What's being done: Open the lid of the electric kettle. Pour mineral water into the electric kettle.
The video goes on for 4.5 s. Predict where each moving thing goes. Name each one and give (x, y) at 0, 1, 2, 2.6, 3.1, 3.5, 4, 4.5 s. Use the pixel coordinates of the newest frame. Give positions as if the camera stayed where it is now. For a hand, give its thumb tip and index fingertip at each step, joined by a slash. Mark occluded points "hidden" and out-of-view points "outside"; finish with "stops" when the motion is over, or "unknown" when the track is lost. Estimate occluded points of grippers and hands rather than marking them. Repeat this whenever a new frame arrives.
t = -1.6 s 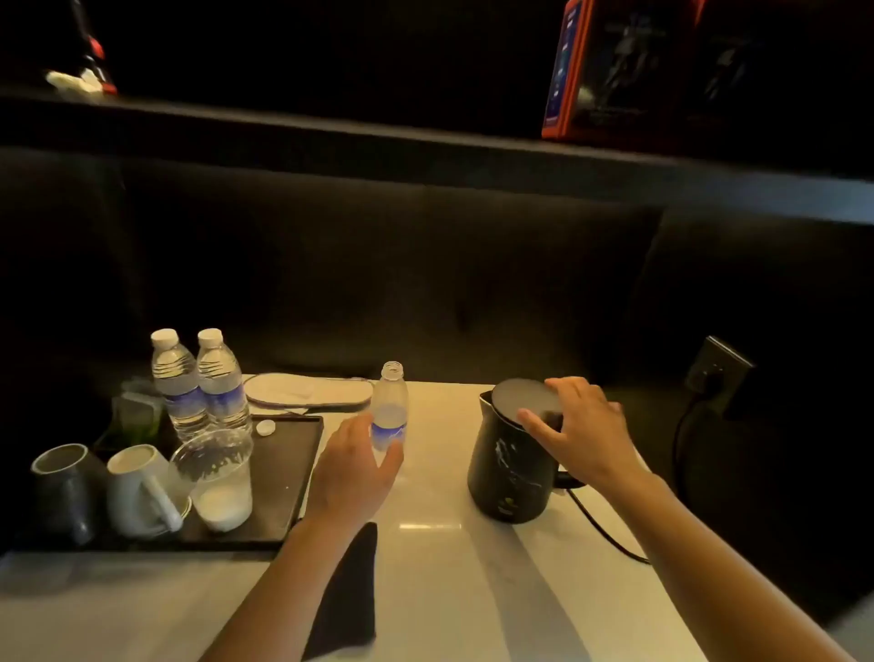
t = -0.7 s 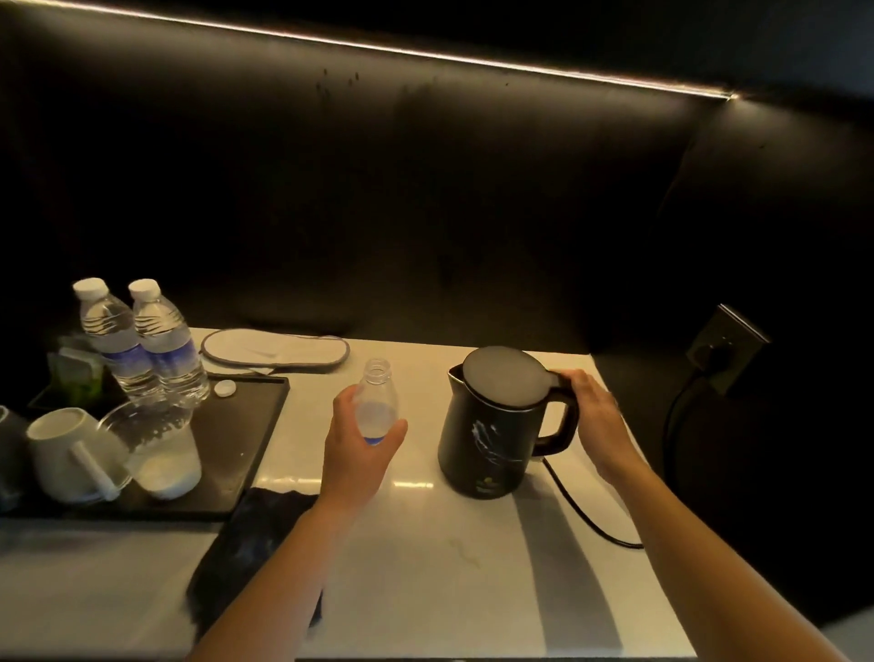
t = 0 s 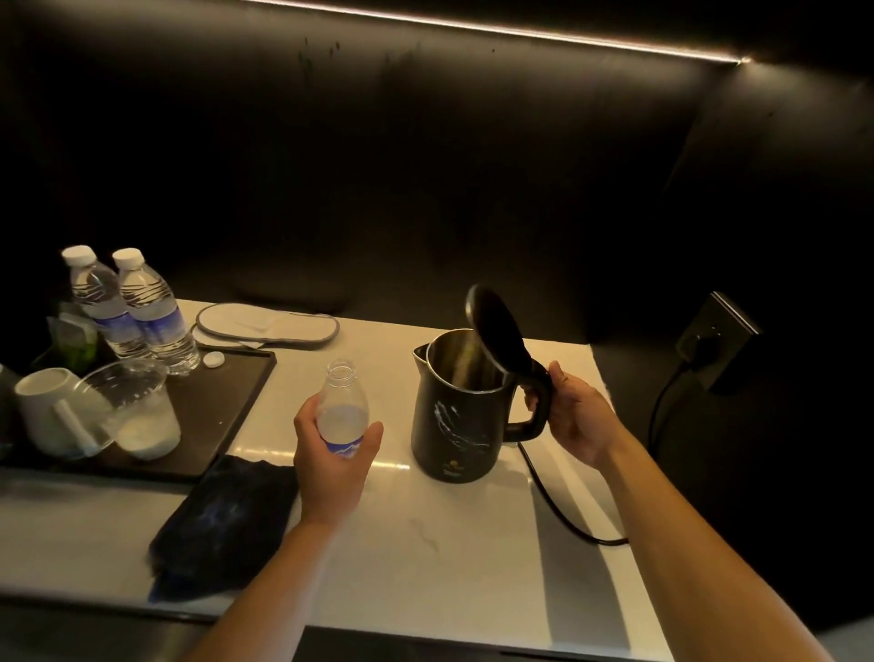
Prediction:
uncapped clear water bottle with blue label: (341, 434) (365, 370) (370, 319) (379, 313) (383, 308) (384, 309) (378, 336) (343, 355)
black electric kettle lid: (498, 332) (528, 317) stops
left hand: (380, 425)/(326, 393) (403, 366)/(398, 340) (423, 353)/(399, 322) (435, 347)/(409, 315) (436, 343)/(410, 306) (439, 344)/(413, 308) (427, 362)/(412, 323) (366, 368)/(355, 328)
right hand: (550, 366)/(525, 389) (535, 341)/(524, 321) stops

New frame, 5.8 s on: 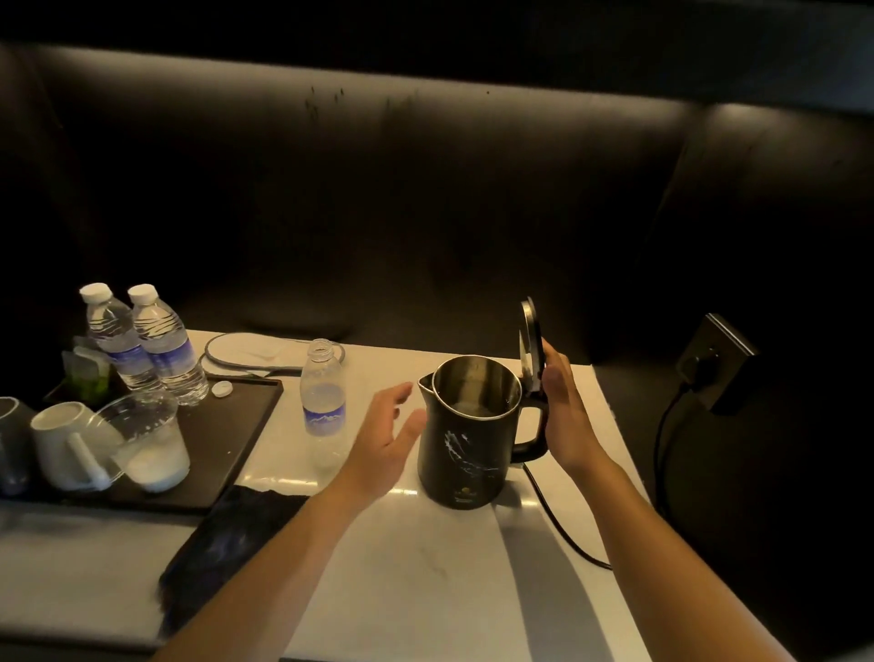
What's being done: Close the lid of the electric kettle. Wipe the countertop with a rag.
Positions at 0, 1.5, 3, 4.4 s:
black electric kettle lid: (531, 345) (478, 385) stops
dark rag: (229, 553) (242, 560) (445, 461) (430, 431)
left hand: (425, 406)/(415, 383) (291, 532)/(280, 492) (439, 447)/(410, 430) (453, 426)/(425, 403)
right hand: (545, 359)/(530, 333) (473, 395)/(490, 352) (471, 391)/(493, 351) (477, 386)/(482, 348)

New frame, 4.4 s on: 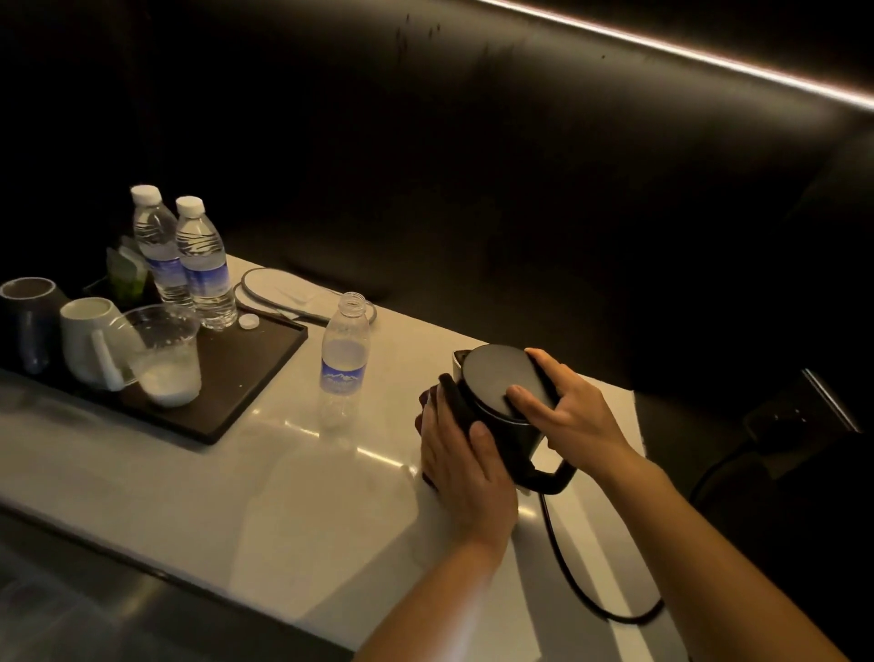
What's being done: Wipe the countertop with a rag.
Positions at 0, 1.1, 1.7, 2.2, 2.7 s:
dark rag: (448, 420) (430, 412) (437, 440) (392, 535) (329, 515)
left hand: (473, 420)/(448, 387) (481, 361)/(492, 378) (444, 393)/(464, 416) (425, 512)/(438, 515) (371, 524)/(371, 472)
right hand: (509, 384)/(524, 344) (529, 363)/(515, 346) (532, 365)/(522, 346) (531, 366)/(523, 346) (559, 373)/(544, 363)

